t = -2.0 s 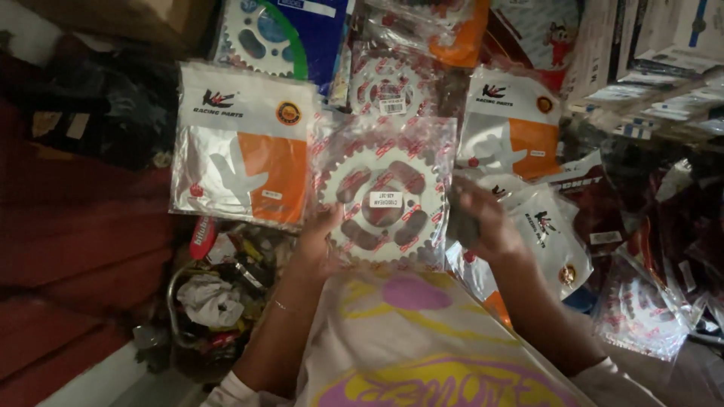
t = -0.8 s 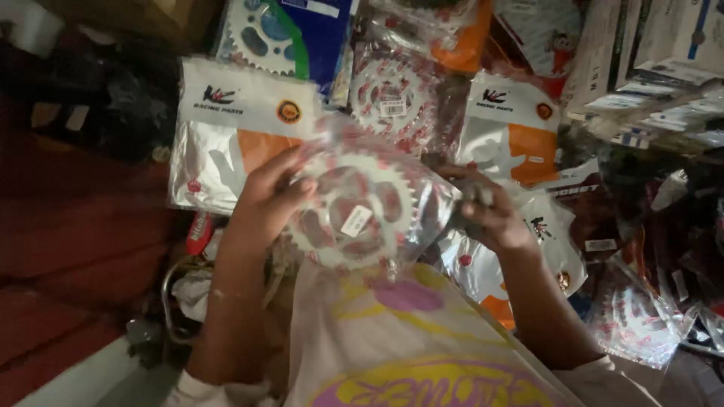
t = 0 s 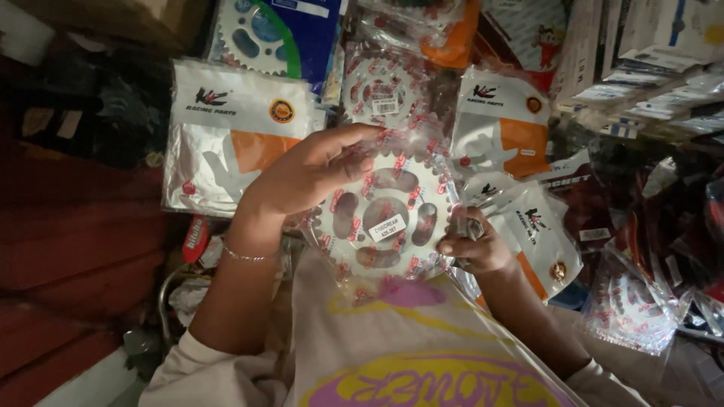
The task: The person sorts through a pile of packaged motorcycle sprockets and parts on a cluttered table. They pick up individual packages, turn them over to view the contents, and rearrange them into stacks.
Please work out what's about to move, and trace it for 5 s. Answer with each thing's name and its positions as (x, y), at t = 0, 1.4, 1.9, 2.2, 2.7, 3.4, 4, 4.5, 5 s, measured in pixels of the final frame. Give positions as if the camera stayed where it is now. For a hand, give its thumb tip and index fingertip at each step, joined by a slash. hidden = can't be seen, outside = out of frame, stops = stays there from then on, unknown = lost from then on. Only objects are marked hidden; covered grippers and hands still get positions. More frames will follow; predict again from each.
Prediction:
dark gray cleaning rag: (468, 234) (458, 228) (497, 207) (545, 160) (571, 124) (508, 154) (526, 152) (551, 117) outside
silver sprocket in clear red-printed bag: (385, 215) (384, 220) (431, 158) (510, 123) (508, 117) (501, 121) (502, 121) (501, 111) outside
left hand: (364, 165)/(391, 144) (362, 173)/(380, 148) (339, 149)/(342, 129) (359, 186)/(360, 170) (355, 234)/(365, 199) (361, 246)/(365, 200) (362, 250)/(363, 203) (360, 245)/(361, 199) (361, 239)/(357, 198)
right hand: (443, 251)/(450, 229) (430, 246)/(432, 242) (477, 192)/(487, 196) (536, 150)/(546, 147) (564, 134)/(568, 103) (503, 156)/(520, 132) (524, 152)/(539, 150) (553, 93)/(556, 71) outside

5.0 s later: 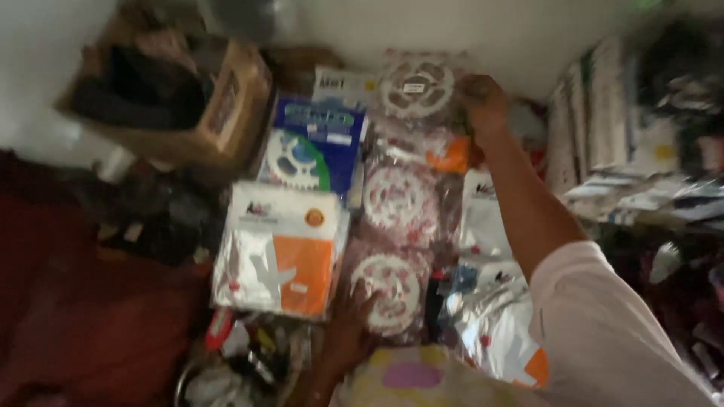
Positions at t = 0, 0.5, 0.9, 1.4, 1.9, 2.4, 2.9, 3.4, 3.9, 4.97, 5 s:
dark gray cleaning rag: (467, 111) (371, 304) (395, 263) (383, 306) (444, 280) (439, 276) (481, 220) (462, 275) (437, 158) (396, 340) (393, 335)
silver sprocket in clear red-printed bag: (385, 293) (385, 293) (385, 293) (386, 284) (378, 316) (399, 244) (431, 239) (413, 272) (422, 101) hidden hidden
left hand: (383, 334)/(378, 293) (384, 336)/(358, 274) (378, 333)/(379, 297) (377, 336)/(374, 322) (360, 357)/(369, 327) (362, 273)/(360, 267) (394, 241)/(388, 251) (381, 220)/(397, 220) (387, 292)/(391, 285) (366, 343)/(361, 303) (366, 342)/(361, 303)
right hand: (475, 87)/(470, 74) (381, 327)/(366, 287) (404, 288)/(403, 255) (391, 331)/(385, 297) (454, 300)/(444, 275) (448, 285)/(423, 256) (485, 245)/(477, 192) (457, 300)/(447, 275) (442, 134)/(458, 116) (402, 355)/(392, 329) (399, 348)/(389, 322)

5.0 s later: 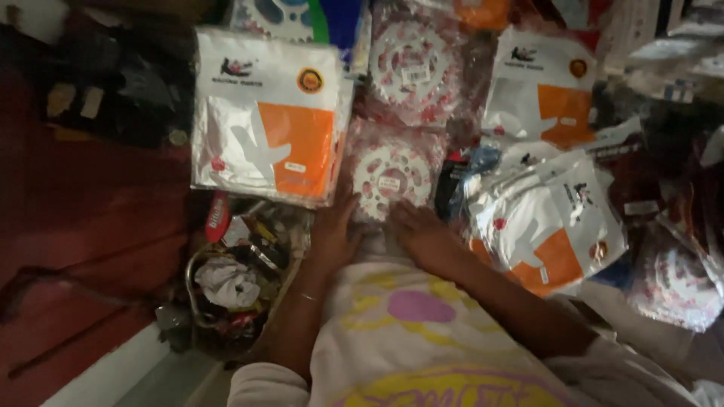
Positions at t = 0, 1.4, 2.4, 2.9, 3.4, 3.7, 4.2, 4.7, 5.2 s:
dark gray cleaning rag: (396, 226) (403, 280) (599, 85) (576, 122) (353, 168) (365, 211) (376, 189) (412, 291) (444, 220)
silver sprocket in clear red-printed bag: (391, 180) (367, 218) (541, 69) (523, 83) stops
silver sprocket in clear red-printed bag: hidden (389, 168) (389, 168) (389, 168) (389, 168) (389, 168) (389, 168) (376, 219) (424, 150)
left hand: (368, 233)/(362, 195) (342, 251)/(343, 252) (398, 192)/(404, 179) (368, 214)/(373, 183) (355, 225)/(349, 212) (341, 220)/(342, 211) (333, 223)/(339, 217) (348, 237)/(349, 239) (422, 193)/(434, 177)
right hand: (402, 238)/(392, 213) (390, 281)/(399, 266) (575, 81)/(584, 87) (577, 98)/(585, 87) (361, 173)/(363, 151) (364, 235)/(377, 196) (364, 200)/(370, 190) (404, 287)/(414, 278) (432, 210)/(441, 212)

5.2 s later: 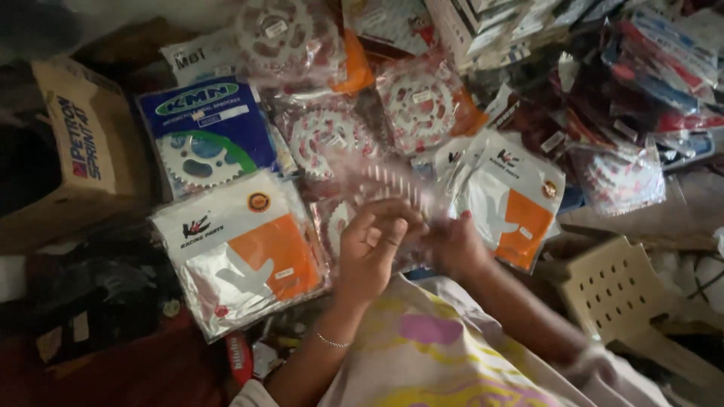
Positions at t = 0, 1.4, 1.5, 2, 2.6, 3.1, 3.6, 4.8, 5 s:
dark gray cleaning rag: (437, 240) (356, 238) (365, 248) (379, 276) (394, 283) (390, 273) (424, 236) (450, 148) (480, 80)
silver sprocket in clear red-printed bag: (387, 198) (422, 112) stops
silver sprocket in clear red-printed bag: (342, 226) (342, 226) (342, 226) (342, 226) (342, 226) (355, 244) (365, 273) (430, 184) (445, 109)
left hand: (409, 226)/(410, 210) (371, 288)/(369, 279) (365, 286)/(369, 280) (348, 296)/(347, 293) (345, 308)/(350, 293) (348, 303)/(352, 287) (343, 291)/(346, 276) (377, 212)/(382, 220) (368, 228)/(374, 229)
right hand: (423, 238)/(430, 235) (357, 255)/(346, 232) (371, 266)/(360, 245) (367, 287)/(375, 286) (388, 287)/(382, 280) (398, 300)/(394, 283) (406, 259)/(414, 218) (429, 168)/(430, 151) (461, 97)/(458, 77)

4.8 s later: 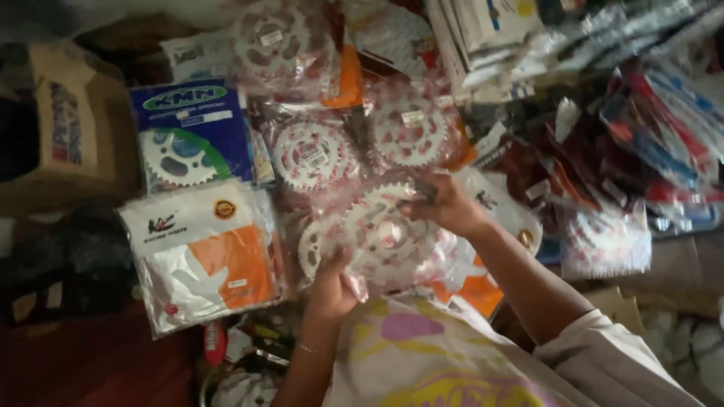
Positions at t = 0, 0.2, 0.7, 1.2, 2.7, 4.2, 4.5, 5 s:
dark gray cleaning rag: (424, 194) (464, 130) (394, 155) (340, 265) (444, 158) (358, 233) (345, 337) (420, 252)
silver sprocket in clear red-printed bag: (393, 232) (420, 160) (405, 110) (405, 120) hidden hidden hidden hidden
silver sprocket in clear red-printed bag: hidden (367, 259) (350, 269) (352, 233) (415, 115) (419, 107) stops
small silver sprocket in clear bag: (320, 246) (320, 246) (320, 246) (320, 246) (320, 246) (321, 267) (303, 293) (396, 288)
left hand: (343, 247)/(348, 255) (333, 261)/(340, 261) (323, 291)/(336, 278) (311, 261)/(326, 248) (327, 288)/(330, 274) (305, 339)/(310, 315) (318, 351)/(300, 294) (368, 306)/(369, 287)
right hand: (399, 213)/(405, 193) (443, 144)/(443, 124) (400, 168)/(388, 146) (354, 304)/(330, 276) (434, 131)/(438, 131) (345, 246)/(349, 231) (333, 355)/(341, 337) (401, 250)/(402, 229)

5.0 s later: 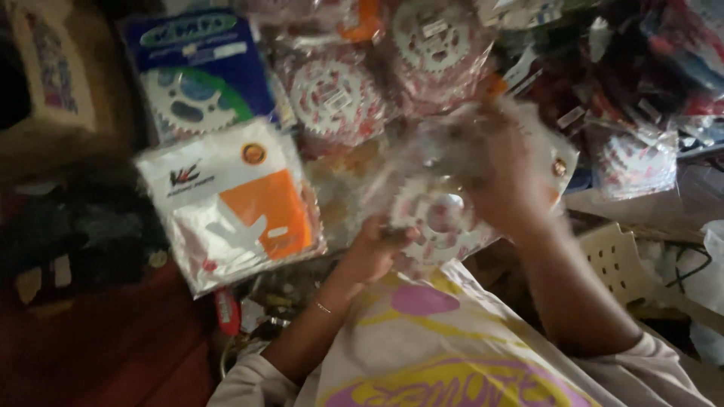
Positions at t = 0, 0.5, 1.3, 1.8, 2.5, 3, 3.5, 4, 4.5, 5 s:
dark gray cleaning rag: (477, 164) (529, 123) (550, 117) (548, 122) (530, 198) (520, 199) (454, 215) (350, 248) (338, 231) (470, 234)
small silver sprocket in clear bag: (441, 215) (418, 132) outside hidden hidden hidden hidden hidden hidden hidden
white and orange KC Racing Parts packet: (526, 164) (526, 164) (526, 164) (526, 164) (493, 171) (499, 193) (448, 232) (351, 213) (338, 212) (356, 207)
left hand: (410, 240)/(407, 222) (400, 126)/(384, 93) outside outside (466, 173)/(450, 152) (484, 202)/(470, 171) (419, 247)/(415, 238) (330, 230)/(312, 222) (355, 280)/(356, 246) (358, 281)/(357, 256)
right hand: (454, 166)/(459, 140) (539, 142)/(528, 115) (548, 143)/(553, 114) (548, 145)/(555, 119) (521, 208)/(542, 196) (505, 206)/(527, 184) (440, 220)/(440, 189) (354, 264)/(340, 237) (337, 245)/(325, 219) (434, 231)/(453, 214)

